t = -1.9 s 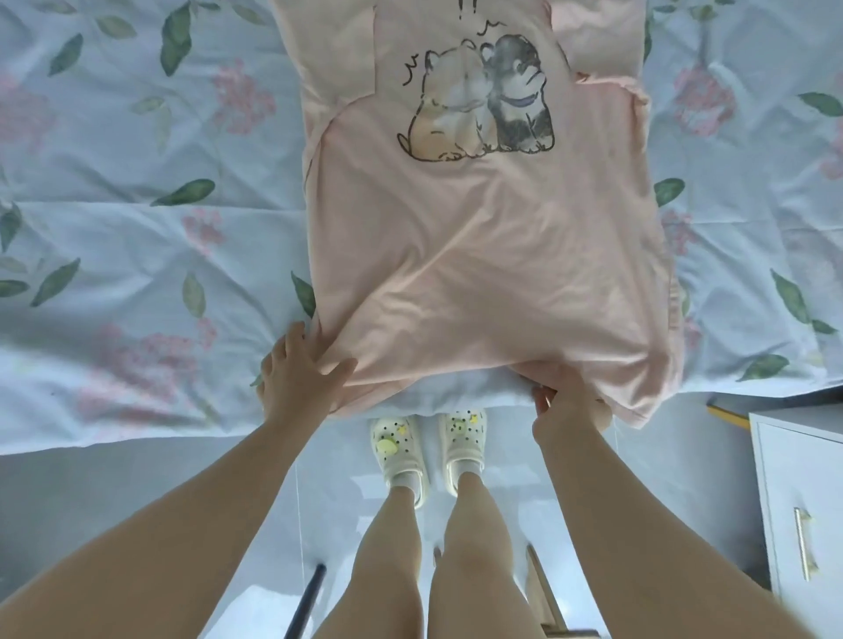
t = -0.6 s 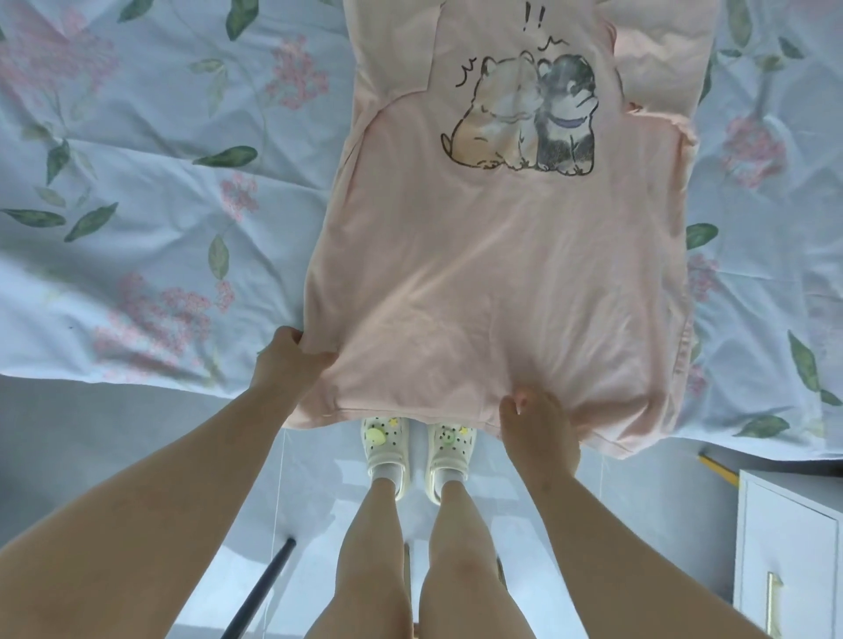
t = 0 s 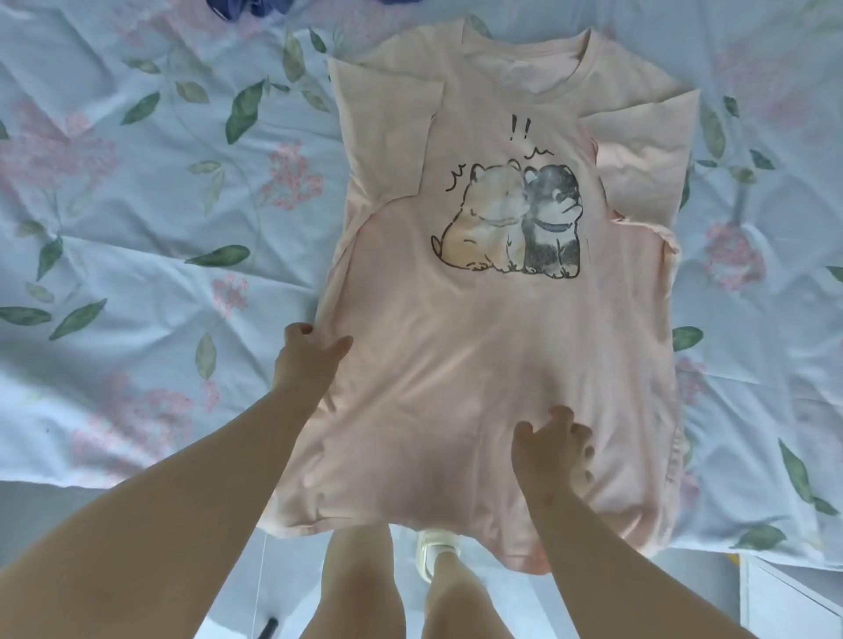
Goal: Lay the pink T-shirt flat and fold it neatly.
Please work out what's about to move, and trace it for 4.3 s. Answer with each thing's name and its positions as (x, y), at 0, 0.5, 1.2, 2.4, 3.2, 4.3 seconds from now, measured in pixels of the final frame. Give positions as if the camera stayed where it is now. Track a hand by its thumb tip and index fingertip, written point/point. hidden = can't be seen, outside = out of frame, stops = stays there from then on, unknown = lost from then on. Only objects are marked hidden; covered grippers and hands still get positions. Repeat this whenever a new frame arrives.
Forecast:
pink T-shirt with cartoon print: (501, 296) (496, 274) (525, 284) (595, 308) (603, 351) (603, 355)
left hand: (347, 333)/(310, 326) (347, 264)/(338, 256) (459, 278)/(454, 226) (528, 389)/(514, 386) (539, 540)/(500, 469) (462, 559)/(477, 538)
right hand: (531, 424)/(552, 409) (388, 185)/(394, 174) (479, 144)/(474, 141) (641, 386)/(647, 394) (657, 518)/(657, 527) (651, 539)/(645, 508)

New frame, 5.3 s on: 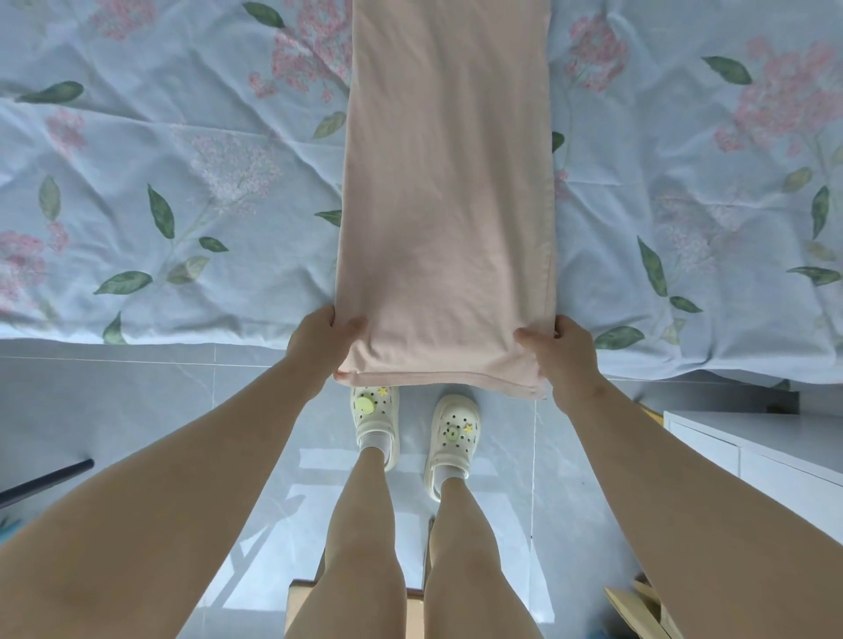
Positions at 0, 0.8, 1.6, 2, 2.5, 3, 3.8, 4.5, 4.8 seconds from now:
pink T-shirt with cartoon print: (448, 178) (450, 40) (459, 37) (457, 135) (453, 173) (456, 119) (454, 109) (457, 178) (450, 206)
left hand: (360, 316)/(358, 323) (309, 84)/(302, 74) (370, 138)/(402, 99) (370, 215)/(385, 227) (402, 74)/(401, 22) outside (382, 4)/(383, 18) (348, 141)/(344, 165) (367, 136)/(346, 154)
right hand: (519, 334)/(526, 331) (579, 96)/(596, 73) (512, 142)/(493, 99) (522, 222)/(505, 240) (531, 87)/(543, 45) outside (542, 25)/(538, 9) (557, 171)/(555, 169) (540, 151)/(562, 168)

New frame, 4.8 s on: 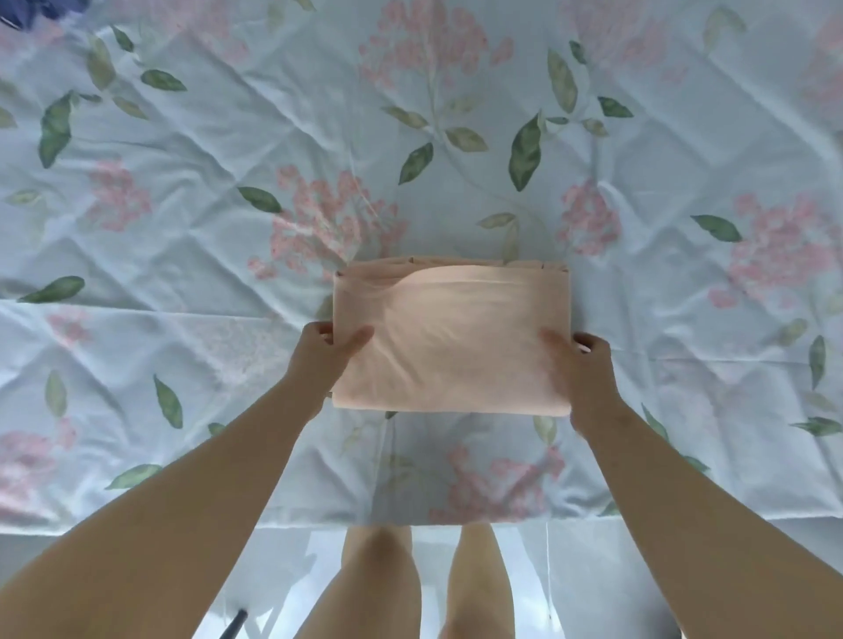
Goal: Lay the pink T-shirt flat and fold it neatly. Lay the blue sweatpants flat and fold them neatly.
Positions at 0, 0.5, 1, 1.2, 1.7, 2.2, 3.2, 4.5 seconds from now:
pink T-shirt with cartoon print: (452, 339) (476, 331) (647, 304) (748, 322) outside outside stops
left hand: (369, 325)/(348, 329) (413, 273)/(407, 285) (776, 227)/(721, 249) outside outside outside unknown
right hand: (540, 328)/(563, 332) (584, 326)/(593, 332) outside outside outside outside unknown

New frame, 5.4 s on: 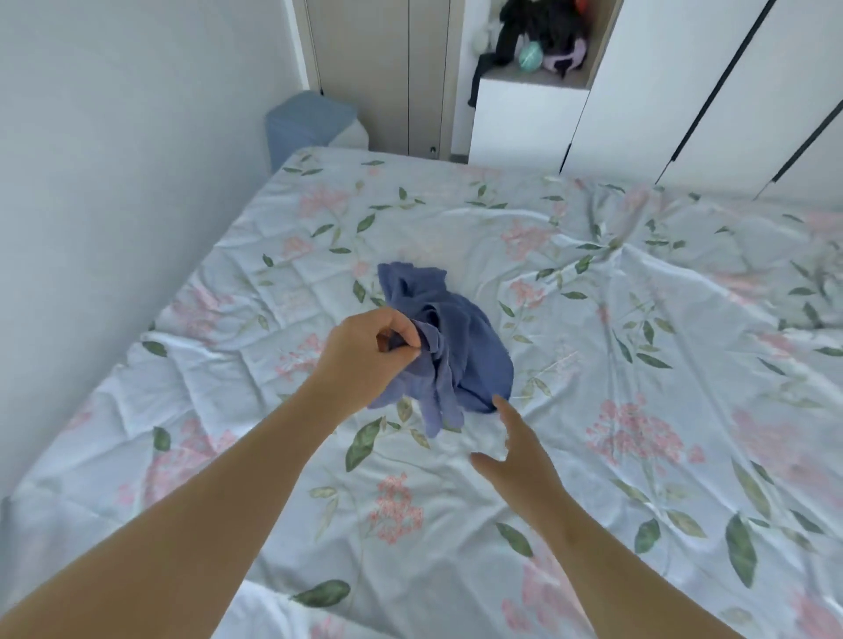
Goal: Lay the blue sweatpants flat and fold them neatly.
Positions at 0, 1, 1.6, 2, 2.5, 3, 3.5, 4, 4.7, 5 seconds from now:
blue sweatpants: (424, 345) (709, 593) outside outside outside outside outside outside outside outside
left hand: (411, 348)/(417, 348) (791, 333)/outside unknown
right hand: (470, 451)/(490, 388) outside outside outside outside outside outside/(621, 636) outside outside outside

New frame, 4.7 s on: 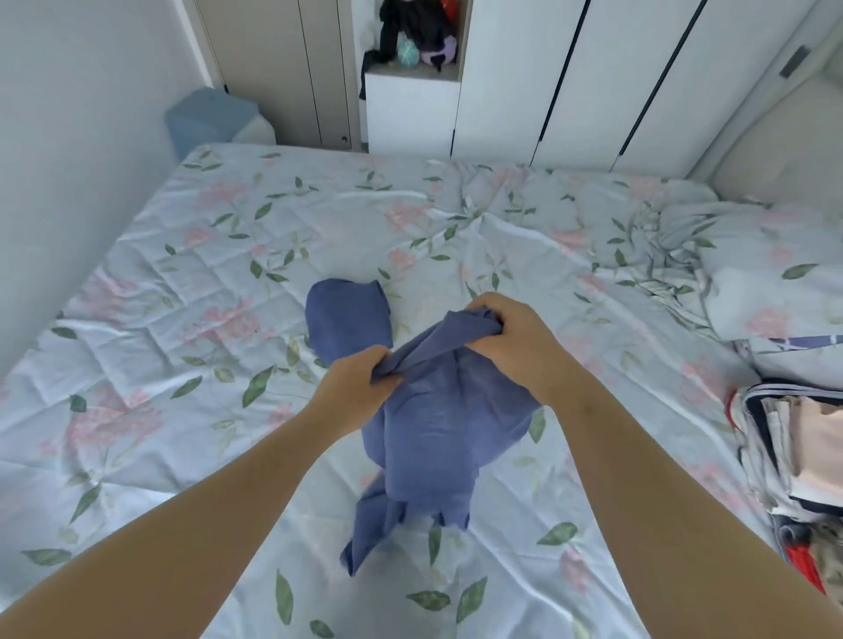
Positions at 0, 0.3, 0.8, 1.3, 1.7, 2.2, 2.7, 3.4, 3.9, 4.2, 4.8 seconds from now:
blue sweatpants: (435, 422) (414, 365) (436, 387) (401, 255) (420, 443) (421, 474) (404, 452) (393, 421) (388, 422) (387, 441) (381, 438)
left hand: (392, 372)/(382, 381) (386, 301)/(382, 289) (337, 350)/(330, 365) (276, 204)/(301, 186) (390, 454)/(400, 465) (406, 490)/(417, 484) (435, 574)/(424, 530) (384, 437)/(370, 431) (372, 460)/(385, 462) (380, 537)/(372, 532) (349, 434)/(311, 407)
right hand: (468, 334)/(460, 330) (495, 248)/(490, 249) (514, 242)/(504, 246) (583, 186)/(571, 177) (580, 464)/(563, 459) (547, 552)/(530, 549) (475, 492)/(475, 463) (431, 455)/(440, 462) (458, 481)/(463, 473) (444, 512)/(454, 507) (420, 429)/(445, 413)

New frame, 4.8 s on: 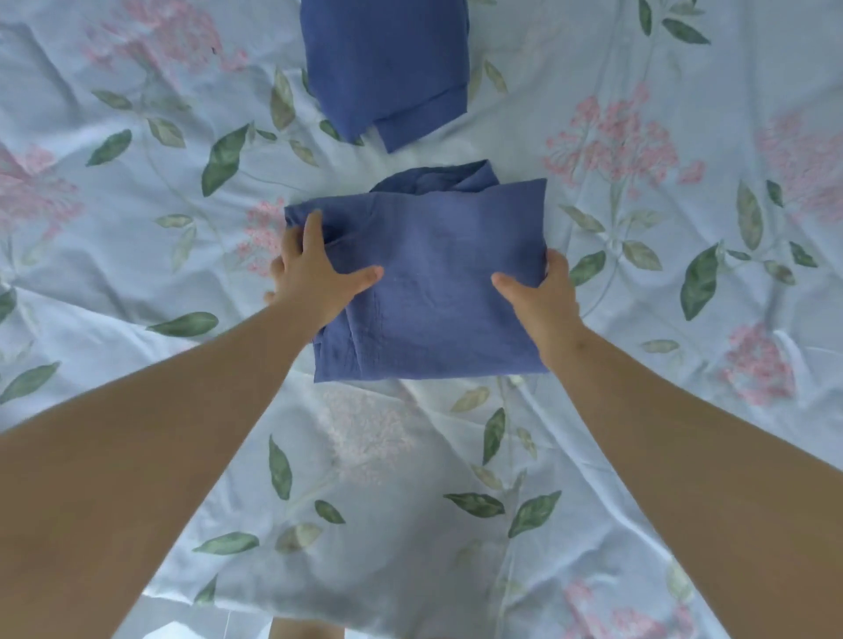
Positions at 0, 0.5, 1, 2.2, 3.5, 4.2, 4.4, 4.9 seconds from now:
blue sweatpants: (428, 279) (464, 286) (751, 398) outside stops
blue garment: (385, 63) (385, 63) (385, 63) (385, 63) (377, 23) hidden hidden hidden
left hand: (376, 266)/(313, 211) (420, 292)/(421, 297) outside outside (374, 93)/(391, 96) unknown
right hand: (496, 273)/(541, 250) (538, 326)/(529, 309) outside outside (449, 289)/(474, 230) unknown

